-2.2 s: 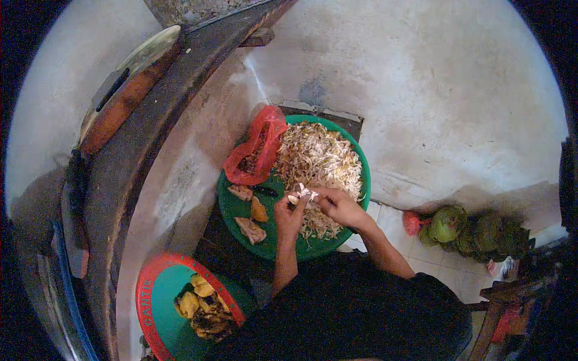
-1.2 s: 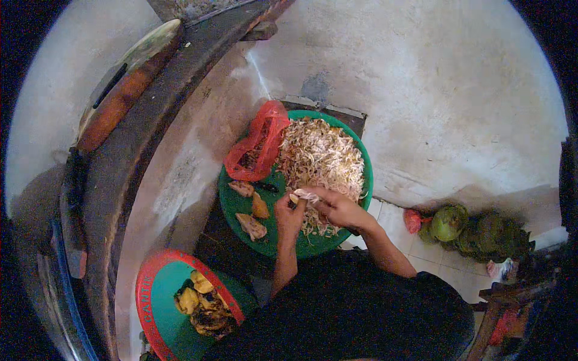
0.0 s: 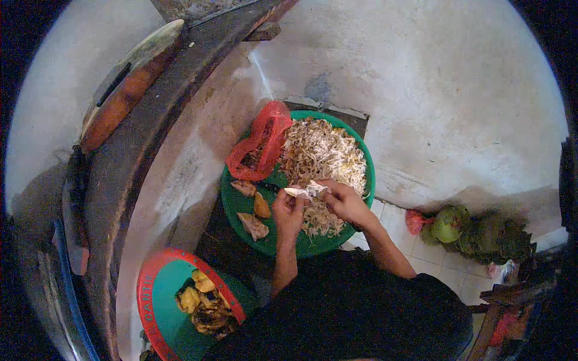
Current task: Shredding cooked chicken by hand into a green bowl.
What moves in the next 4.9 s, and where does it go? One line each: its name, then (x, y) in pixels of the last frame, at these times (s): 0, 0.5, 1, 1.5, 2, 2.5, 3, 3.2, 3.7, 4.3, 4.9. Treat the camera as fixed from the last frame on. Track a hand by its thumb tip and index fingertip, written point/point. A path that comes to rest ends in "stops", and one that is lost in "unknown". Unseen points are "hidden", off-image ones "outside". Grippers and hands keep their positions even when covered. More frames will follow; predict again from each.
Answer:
right hand: (325, 195)/(318, 182) (326, 192)/(322, 182) (324, 198)/(319, 182) (317, 206)/(310, 193) (322, 201)/(313, 188) (328, 193)/(319, 179) (327, 194)/(318, 181) (323, 202)/(313, 189) (322, 198)/(313, 186) (325, 196)/(315, 182) (322, 203)/(314, 187)

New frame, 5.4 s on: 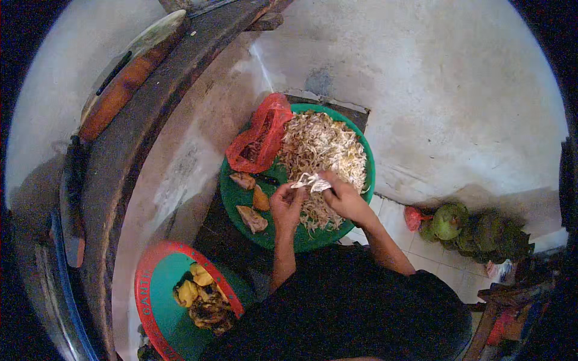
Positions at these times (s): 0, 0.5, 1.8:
pale piece of cooked chicken: (312, 182) (310, 190) (325, 181)

